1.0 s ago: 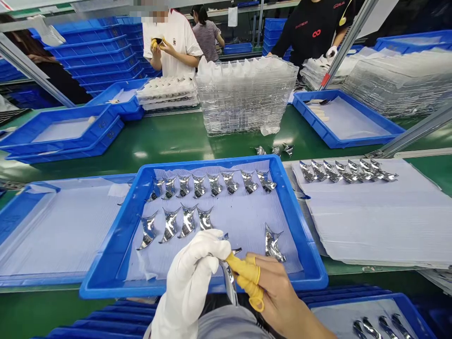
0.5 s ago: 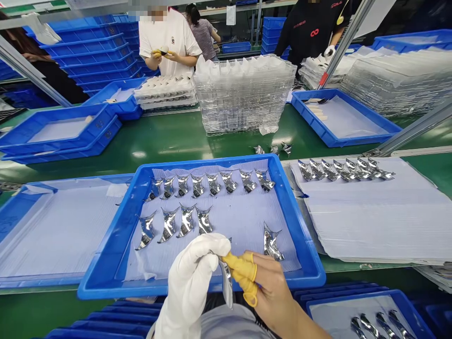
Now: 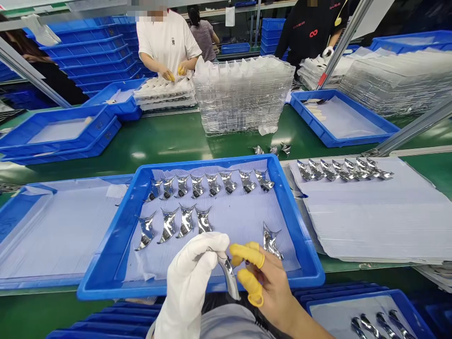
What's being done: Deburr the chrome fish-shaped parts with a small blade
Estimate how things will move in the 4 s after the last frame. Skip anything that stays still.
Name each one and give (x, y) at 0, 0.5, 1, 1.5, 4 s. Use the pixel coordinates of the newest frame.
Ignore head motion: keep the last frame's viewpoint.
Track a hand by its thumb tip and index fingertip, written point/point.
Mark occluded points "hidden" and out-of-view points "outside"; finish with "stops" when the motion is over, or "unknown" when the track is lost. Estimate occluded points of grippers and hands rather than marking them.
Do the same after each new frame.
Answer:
chrome fish-shaped part: (228, 273) (226, 255) (237, 249) (227, 267) (225, 256)
small pen-like deburring blade: (241, 252) (244, 253) (251, 261) (258, 270) (252, 258)
left hand: (213, 249)/(221, 241) (197, 244)/(206, 231) (217, 259)/(219, 250) (212, 236)/(209, 234) unknown
right hand: (240, 271)/(226, 260) (243, 268)/(229, 268) (242, 259)/(236, 273) (238, 270)/(247, 284) (233, 255)/(237, 269)

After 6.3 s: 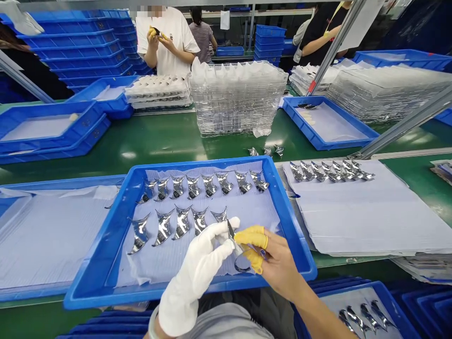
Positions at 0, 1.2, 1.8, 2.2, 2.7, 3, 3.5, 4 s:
chrome fish-shaped part: (237, 250) (237, 249) (226, 242) (231, 251) (224, 264) (222, 262) (220, 270) (219, 264)
small pen-like deburring blade: hidden (255, 279) (256, 289) (254, 283) (262, 274) (259, 270) (254, 261) (256, 259)
left hand: (231, 239)/(232, 220) (213, 247)/(222, 238) (225, 243)/(213, 221) (210, 248)/(217, 245) (206, 233)/(205, 236) (205, 240)/(203, 240) (204, 228)/(201, 232) (207, 220)/(205, 225)
right hand: (244, 244)/(234, 241) (240, 259)/(230, 268) (241, 270)/(233, 277) (248, 261)/(233, 269) (236, 270)/(247, 287) (234, 265)/(243, 280) (232, 258)/(236, 270) (231, 255)/(234, 265)

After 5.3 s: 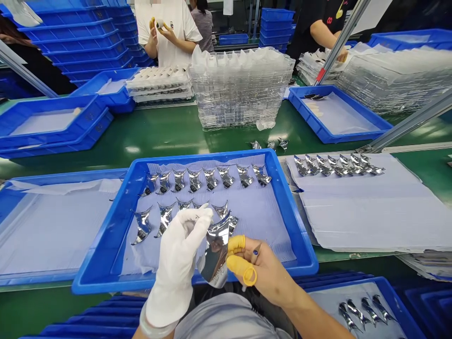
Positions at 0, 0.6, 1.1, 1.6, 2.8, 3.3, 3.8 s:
chrome fish-shaped part: (216, 251) (221, 253) (224, 254) (220, 232) (223, 261) (222, 246) (221, 233)
small pen-like deburring blade: (254, 257) (253, 245) (258, 255) (260, 255) (268, 267) (264, 262) (261, 257)
right hand: (220, 263)/(226, 261) (220, 238)/(229, 252) (230, 252)/(237, 259) (231, 253)/(233, 260) (234, 276)/(226, 266) unknown

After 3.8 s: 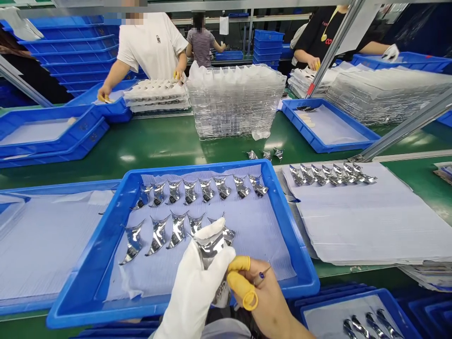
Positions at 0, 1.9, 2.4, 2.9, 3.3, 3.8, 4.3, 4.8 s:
chrome fish-shaped part: (215, 252) (217, 261) (218, 255) (212, 270) (214, 268) (213, 271) (216, 275) (214, 277)
small pen-like deburring blade: (258, 280) (252, 280) (255, 277) (249, 284) (250, 281) (250, 283) (250, 279) (251, 280)
left hand: (232, 244)/(221, 223) (220, 240)/(215, 226) (234, 256)/(217, 227) (222, 243)/(218, 236) (225, 245)/(220, 229) (221, 246)/(216, 229) (210, 242)/(219, 229) (212, 240)/(219, 232)
right hand: (217, 283)/(223, 288) (224, 279)/(226, 283) (229, 271)/(233, 288) (220, 280)/(227, 295) (223, 273)/(230, 291) (223, 276)/(229, 295) (224, 270)/(229, 285) (227, 269)/(232, 293)

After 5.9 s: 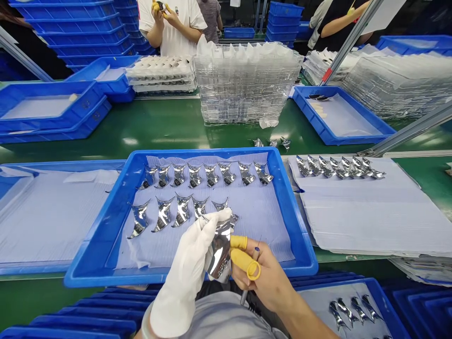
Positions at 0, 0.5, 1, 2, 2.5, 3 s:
chrome fish-shaped part: (221, 250) (222, 244) (225, 240) (217, 259) (218, 258) (226, 254)
small pen-like deburring blade: (254, 256) (260, 260) (258, 269) (250, 252) (255, 248) (261, 256)
left hand: (214, 219)/(224, 214) (212, 222)/(218, 205) (210, 239)/(208, 226) (211, 221)/(205, 213) unknown
right hand: (228, 251)/(234, 261) (230, 248)/(231, 260) (240, 251)/(228, 254) (229, 244)/(232, 251) (222, 239)/(231, 254) (233, 245)/(238, 257)

